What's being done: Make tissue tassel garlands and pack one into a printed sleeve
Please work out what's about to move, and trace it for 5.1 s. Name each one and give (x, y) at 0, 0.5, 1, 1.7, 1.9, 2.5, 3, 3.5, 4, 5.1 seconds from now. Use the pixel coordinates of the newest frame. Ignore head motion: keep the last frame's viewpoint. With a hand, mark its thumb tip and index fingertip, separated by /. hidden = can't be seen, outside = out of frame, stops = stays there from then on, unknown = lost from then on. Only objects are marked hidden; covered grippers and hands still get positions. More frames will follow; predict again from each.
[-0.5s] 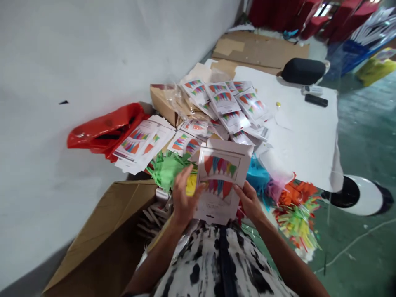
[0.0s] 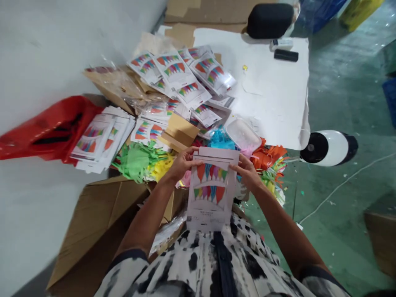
white printed garland sleeve: (212, 188) (241, 212) (233, 215) (217, 200) (217, 198) (218, 193) (219, 192) (219, 192) stops
left hand: (205, 162)/(203, 153) (216, 171)/(218, 170) (217, 170)/(219, 163) (224, 175)/(222, 178) (224, 175)/(221, 178) (226, 172)/(222, 175) (221, 171)/(221, 172) (219, 177)/(223, 173) (226, 172)/(224, 174) (220, 187)/(224, 175)
right hand: (230, 165)/(228, 155) (243, 174)/(235, 174) (242, 175)/(237, 170) (234, 180)/(229, 176) (234, 180)/(228, 176) (230, 174)/(229, 175) (233, 175)/(229, 174) (230, 180)/(227, 175) (229, 173)/(228, 176) (230, 184)/(227, 175)

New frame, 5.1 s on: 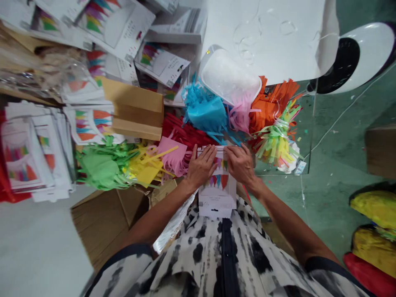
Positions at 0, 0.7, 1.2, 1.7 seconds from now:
white printed garland sleeve: (218, 182) (217, 182) (217, 183) (190, 144)
left hand: (217, 164)/(219, 149) (216, 166)/(218, 149) (212, 172)/(209, 154) unknown
right hand: (229, 158)/(223, 148) (230, 157)/(228, 148) (232, 148)/(230, 147) (263, 141)/(265, 138)

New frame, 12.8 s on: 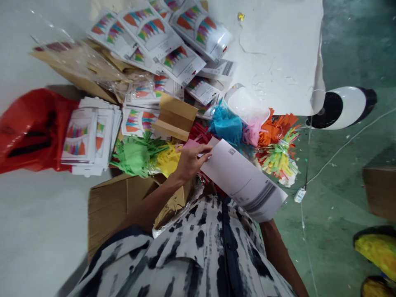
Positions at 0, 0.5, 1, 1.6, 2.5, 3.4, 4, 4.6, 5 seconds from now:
white printed garland sleeve: (243, 180) (249, 173) (232, 165) (237, 182) (240, 182) (247, 184) (257, 182) (248, 184) (237, 188)
left hand: (212, 154)/(212, 149) (215, 154)/(209, 149) (211, 145)/(198, 144) (226, 160)/(222, 154) (230, 166)/(226, 159) (233, 174)/(231, 167) (258, 184)/(254, 170) (235, 164)/(238, 170) (222, 158)/(225, 158)

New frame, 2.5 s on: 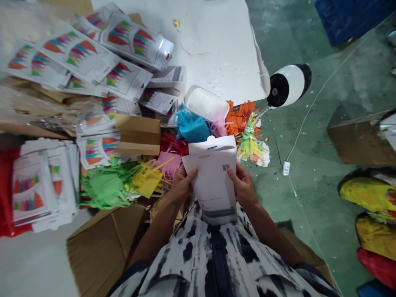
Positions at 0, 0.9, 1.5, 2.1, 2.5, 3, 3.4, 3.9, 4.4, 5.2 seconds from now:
white printed garland sleeve: (213, 180) (221, 179) (229, 174) (219, 179) (214, 186) (213, 185) (216, 183) (213, 183) (212, 177) (215, 178)
left hand: (199, 168)/(197, 161) (201, 175)/(200, 168) (224, 177)/(219, 166) (201, 165)/(209, 169) (192, 162)/(198, 160) (193, 164)/(198, 170) (194, 167)/(196, 178) (187, 166)/(187, 155) (189, 167)/(185, 161) (193, 168)/(190, 166)
right hand: (228, 169)/(226, 161) (235, 173)/(235, 168) (242, 170)/(238, 164) unknown

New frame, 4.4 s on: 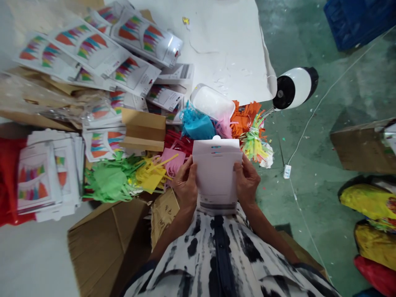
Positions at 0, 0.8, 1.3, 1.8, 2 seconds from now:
left hand: (195, 164)/(191, 158) (199, 164)/(195, 163) (198, 163)/(193, 160) (202, 159)/(201, 156) (206, 158)/(206, 154)
right hand: (236, 163)/(240, 153) (244, 161)/(249, 167) (241, 159)/(243, 158) (237, 160)/(237, 153) (237, 161)/(235, 154)

